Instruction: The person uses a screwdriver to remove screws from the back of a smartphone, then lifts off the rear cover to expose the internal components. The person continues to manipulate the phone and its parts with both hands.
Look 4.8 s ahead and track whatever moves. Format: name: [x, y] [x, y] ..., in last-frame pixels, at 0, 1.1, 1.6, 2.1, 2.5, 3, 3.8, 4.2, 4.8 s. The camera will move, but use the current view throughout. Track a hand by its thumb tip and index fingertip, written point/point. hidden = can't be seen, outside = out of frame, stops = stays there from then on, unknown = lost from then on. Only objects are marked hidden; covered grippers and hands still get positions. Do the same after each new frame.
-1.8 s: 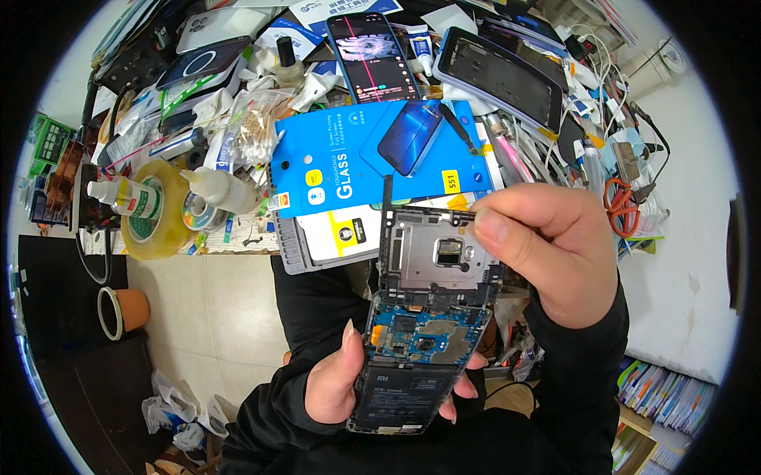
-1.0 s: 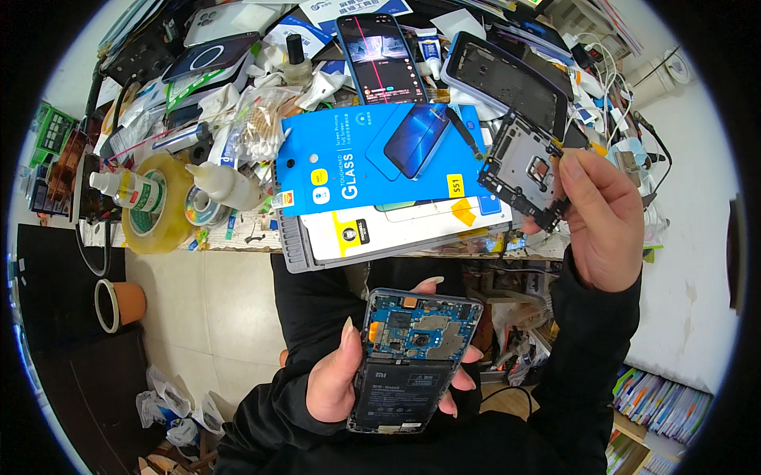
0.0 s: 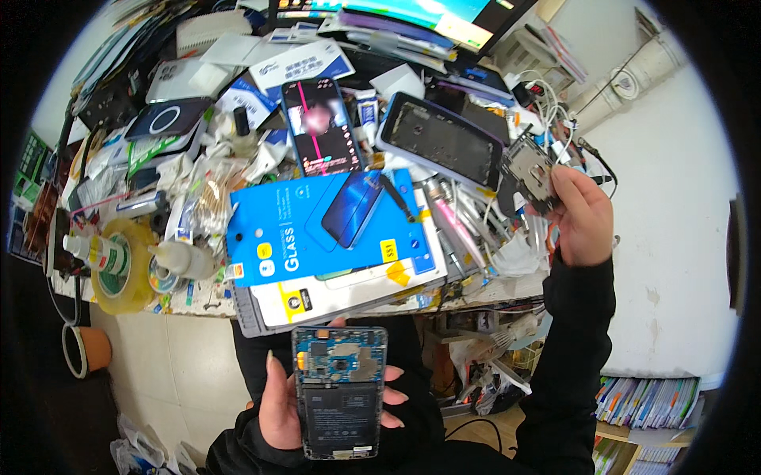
opened smartphone with exposed battery and blue circuit board: [340, 391] [314, 376] [336, 372] [342, 376] [344, 381] [346, 376] [350, 375] [352, 373] [351, 368]
black and silver motherboard cover plate: [533, 173] [471, 149] stops
metal tweezers: hidden hidden hidden [546, 294] [511, 338] [400, 392] [383, 378] [384, 396] [393, 434]
left hand: [261, 348]/[340, 318] [241, 342]/[324, 321] [285, 350]/[355, 324] [346, 403]/[375, 342] [350, 408]/[378, 348] [361, 401]/[368, 370] [372, 405]/[378, 375] [363, 407]/[373, 372] [343, 371]/[369, 353]
right hand: [557, 172]/[540, 167] [518, 214]/[513, 214] [498, 247]/[502, 226] [529, 300]/[538, 277] [502, 334]/[464, 368] [365, 374]/[355, 362] [373, 367]/[365, 361] [378, 382]/[365, 376] [383, 396]/[363, 388]

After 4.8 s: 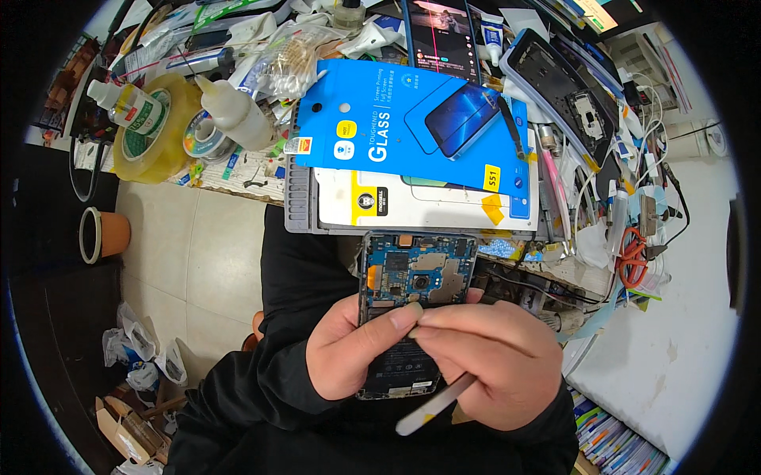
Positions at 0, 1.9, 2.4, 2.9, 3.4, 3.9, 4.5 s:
opened smartphone with exposed battery and blue circuit board: [410, 304] [424, 335] [425, 335] [426, 335] [427, 325] [417, 329] [387, 334]
metal tweezers: [440, 401] [553, 288] [561, 289] [567, 289] [571, 302] [566, 322] [560, 343]
left hand: [403, 304]/[436, 291] [415, 341]/[464, 314] [415, 341]/[463, 313] [419, 342]/[465, 310] [424, 328]/[460, 300] [414, 329]/[454, 294] [373, 312]/[413, 280]
right hand: [438, 350]/[426, 333] [567, 267]/[535, 280] [570, 272]/[540, 282] [579, 272]/[547, 279] [564, 294]/[545, 289] [591, 321]/[548, 312] [564, 352]/[547, 332]

